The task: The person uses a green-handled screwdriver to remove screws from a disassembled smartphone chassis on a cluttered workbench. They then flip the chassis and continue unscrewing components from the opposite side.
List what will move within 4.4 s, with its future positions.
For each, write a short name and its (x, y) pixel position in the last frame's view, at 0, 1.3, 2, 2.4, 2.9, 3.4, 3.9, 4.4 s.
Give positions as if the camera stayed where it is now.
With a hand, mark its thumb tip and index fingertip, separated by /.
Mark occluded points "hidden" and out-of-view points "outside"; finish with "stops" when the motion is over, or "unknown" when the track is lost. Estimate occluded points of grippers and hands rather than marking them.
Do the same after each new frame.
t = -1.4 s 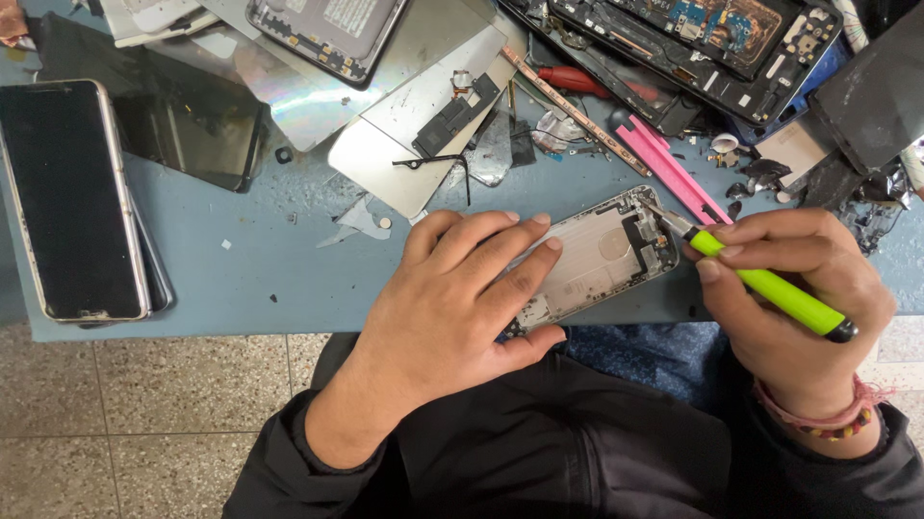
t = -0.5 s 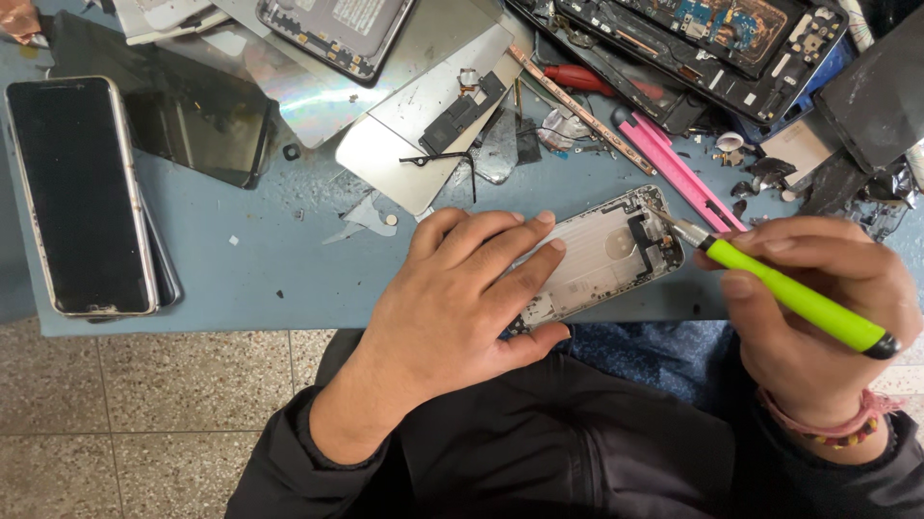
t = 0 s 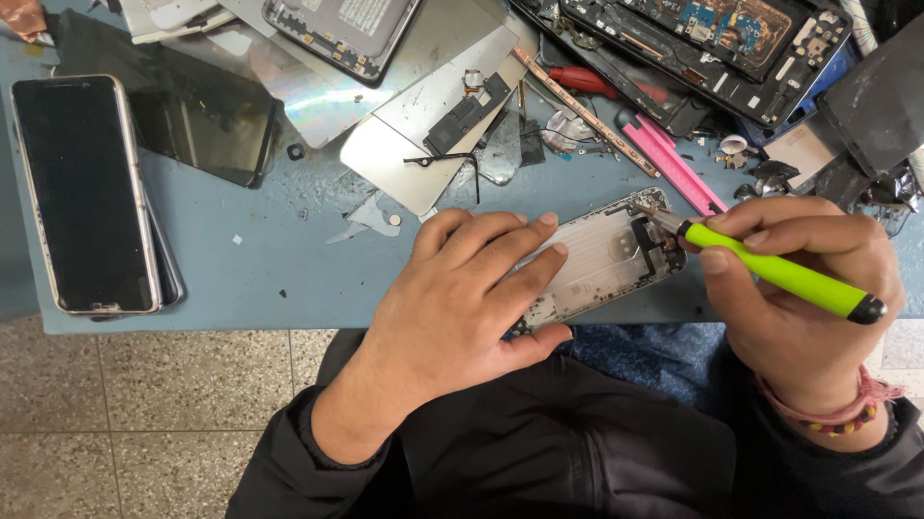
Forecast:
green-handled screwdriver: (770, 268) (765, 283) (714, 305) (682, 308) (687, 304) (690, 304) (675, 303) (686, 303)
right hand: (711, 247)/(770, 242) (713, 261)/(743, 265) (673, 298)/(694, 289) (646, 299)/(651, 297) (657, 298)/(657, 299) (662, 300)/(660, 293) (641, 307)/(645, 297) (655, 299)/(652, 295)

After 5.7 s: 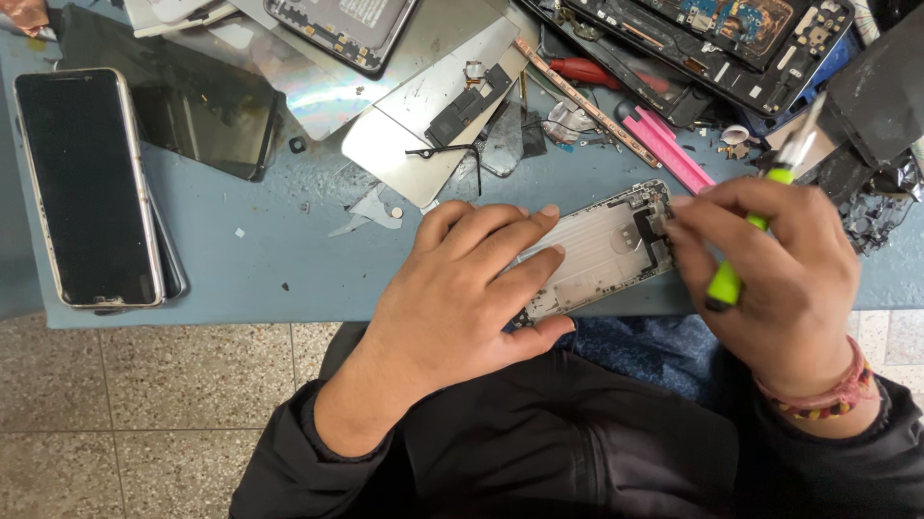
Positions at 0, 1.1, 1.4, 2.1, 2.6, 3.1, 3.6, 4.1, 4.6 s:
green-handled screwdriver: (762, 209) (739, 188) (735, 184) (724, 183) (729, 183) (736, 196) (737, 203) (656, 251) (745, 267)
small flex cable with metal bracket: hidden hidden hidden hidden hidden (646, 218) (643, 225) (560, 268) (564, 281)
left hand: (560, 328)/(548, 260) (562, 328)/(550, 257) (562, 328)/(550, 260) (562, 327)/(548, 260) (562, 327)/(547, 263) (561, 327)/(546, 263) (561, 325)/(551, 258) (548, 307)/(547, 221) (525, 284)/(552, 231)
right hand: (685, 232)/(688, 212) (653, 222)/(653, 189) (654, 213)/(653, 189) (657, 208)/(657, 193) (661, 203)/(661, 191) (666, 212)/(672, 207) (667, 220)/(680, 214) (607, 278)/(603, 263) (683, 285)/(691, 270)

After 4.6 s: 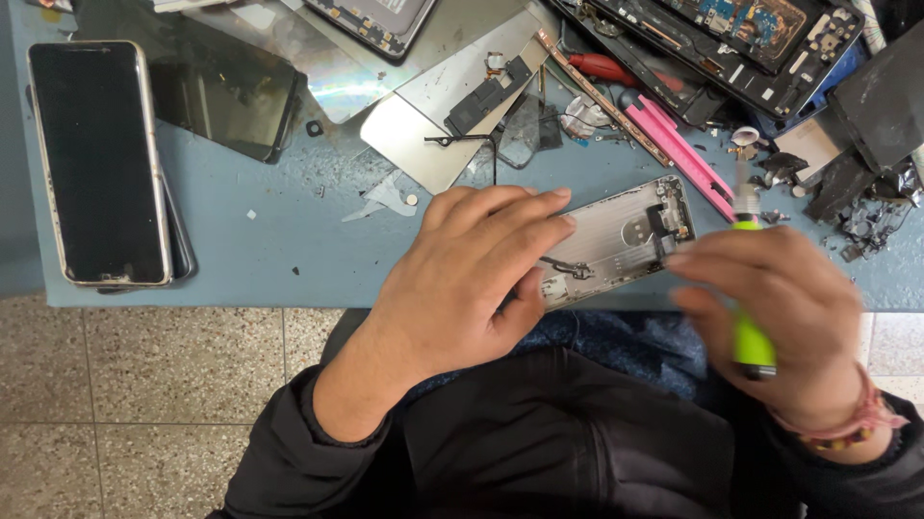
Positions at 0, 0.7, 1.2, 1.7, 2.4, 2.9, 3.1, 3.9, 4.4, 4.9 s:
green-handled screwdriver: (749, 267) (820, 341) (809, 329) (602, 369) (659, 376) (760, 277) (744, 260) (736, 252) (737, 252) (625, 361)
silver smartphone chassis: (598, 247) (600, 249) (602, 246) (609, 261) (583, 323) (613, 276) (607, 266) (609, 261) stops
left hand: (532, 278)/(563, 226) (572, 320)/(566, 244) (570, 318)/(565, 244) (556, 323)/(575, 238) (524, 288)/(563, 269) (557, 318)/(571, 307) (564, 316)/(573, 306) (565, 300)/(605, 254) (560, 309)/(602, 255) (564, 306)/(603, 246)
right hand: (687, 283)/(696, 269) (781, 333)/(823, 319) (829, 318)/(789, 323) (565, 374)/(545, 385) (624, 392)/(628, 404) (696, 274)/(700, 263) (687, 253)/(696, 238) (682, 239)/(694, 221) (680, 237)/(698, 216) (585, 382)/(574, 315)

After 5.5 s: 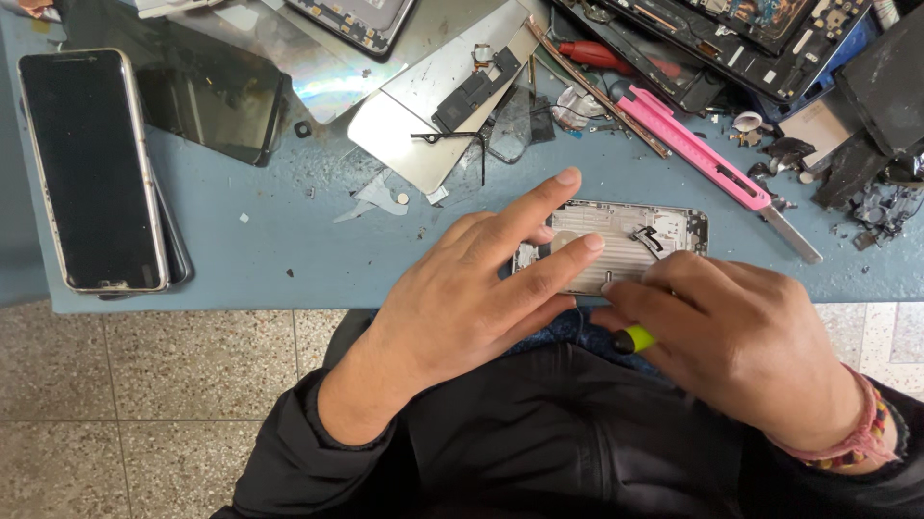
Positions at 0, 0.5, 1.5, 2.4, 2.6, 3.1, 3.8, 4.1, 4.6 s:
green-handled screwdriver: (642, 336) (701, 338) (818, 344) (684, 309) (683, 309) (679, 308) (673, 301) (658, 296) (658, 289)
silver smartphone chassis: (609, 251) (642, 246) (655, 240) (657, 239) (656, 239) (656, 238) (655, 235) stops
left hand: (565, 304)/(591, 248) (544, 301)/(569, 249) (548, 299)/(562, 286) stops
right hand: (621, 332)/(621, 299) (661, 323)/(667, 293) (817, 357)/(831, 327) (669, 319)/(702, 295) (668, 315)/(700, 293) (665, 317)/(693, 296) (658, 312)/(692, 286) (651, 313)/(667, 305) (651, 309)/(668, 293)

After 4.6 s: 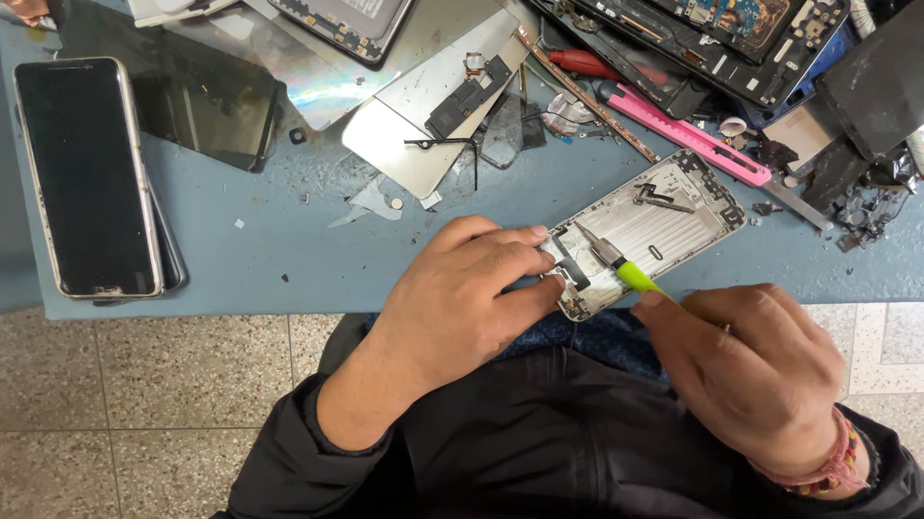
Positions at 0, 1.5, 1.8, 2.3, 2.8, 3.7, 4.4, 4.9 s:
green-handled screwdriver: (650, 291) (673, 290) (678, 287) (695, 283) (720, 273) (734, 334) (786, 276) (753, 347)
silver smartphone chassis: (641, 235) (642, 235) (640, 235) (628, 239) (624, 236) stops
left hand: (544, 300)/(552, 289) (547, 302)/(553, 288) (547, 302)/(553, 288) (554, 319)/(534, 283) (551, 311)/(532, 273) (609, 293)/(611, 276) (516, 263)/(530, 234) (537, 319)/(533, 275)
right hand: (644, 311)/(659, 296) (660, 311)/(675, 271) (672, 310)/(665, 290) (693, 303)/(708, 287) (719, 274)/(738, 261) (729, 341)/(759, 322) (813, 288)/(822, 276) (710, 349)/(766, 343)

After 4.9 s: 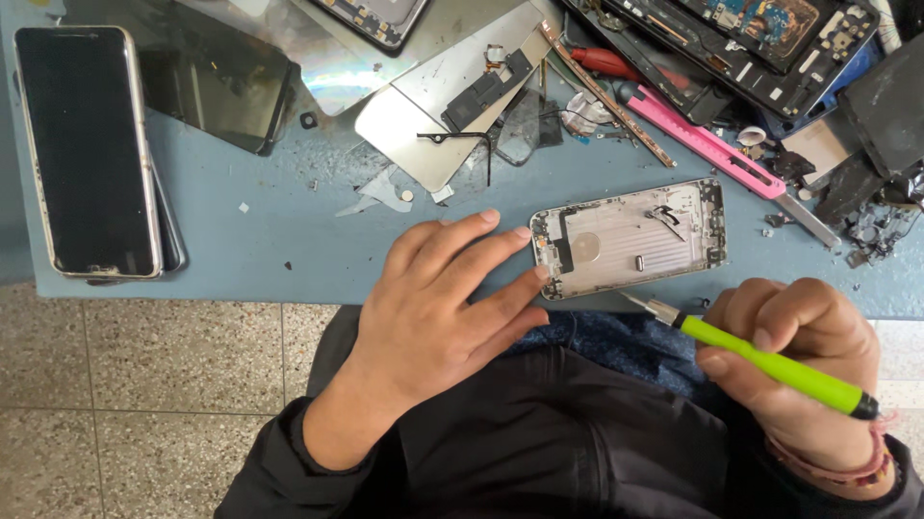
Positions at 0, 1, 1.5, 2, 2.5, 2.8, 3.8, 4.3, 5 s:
green-handled screwdriver: (754, 358) (633, 330) (626, 340) (620, 338) (618, 334) (621, 343) (633, 361) (616, 358) (697, 360)
black L-shaped phone component: (564, 244) (564, 244) (564, 244) (564, 244) (569, 241) (567, 243) (564, 246) (565, 246) (644, 235)
right hand: (711, 358)/(768, 354) (602, 332)/(617, 320) (595, 335)/(609, 327) (592, 325)/(606, 330) (590, 327)/(603, 327) (596, 333)/(609, 336) (600, 344)/(617, 346) (584, 348)/(588, 342) (648, 361)/(656, 362)

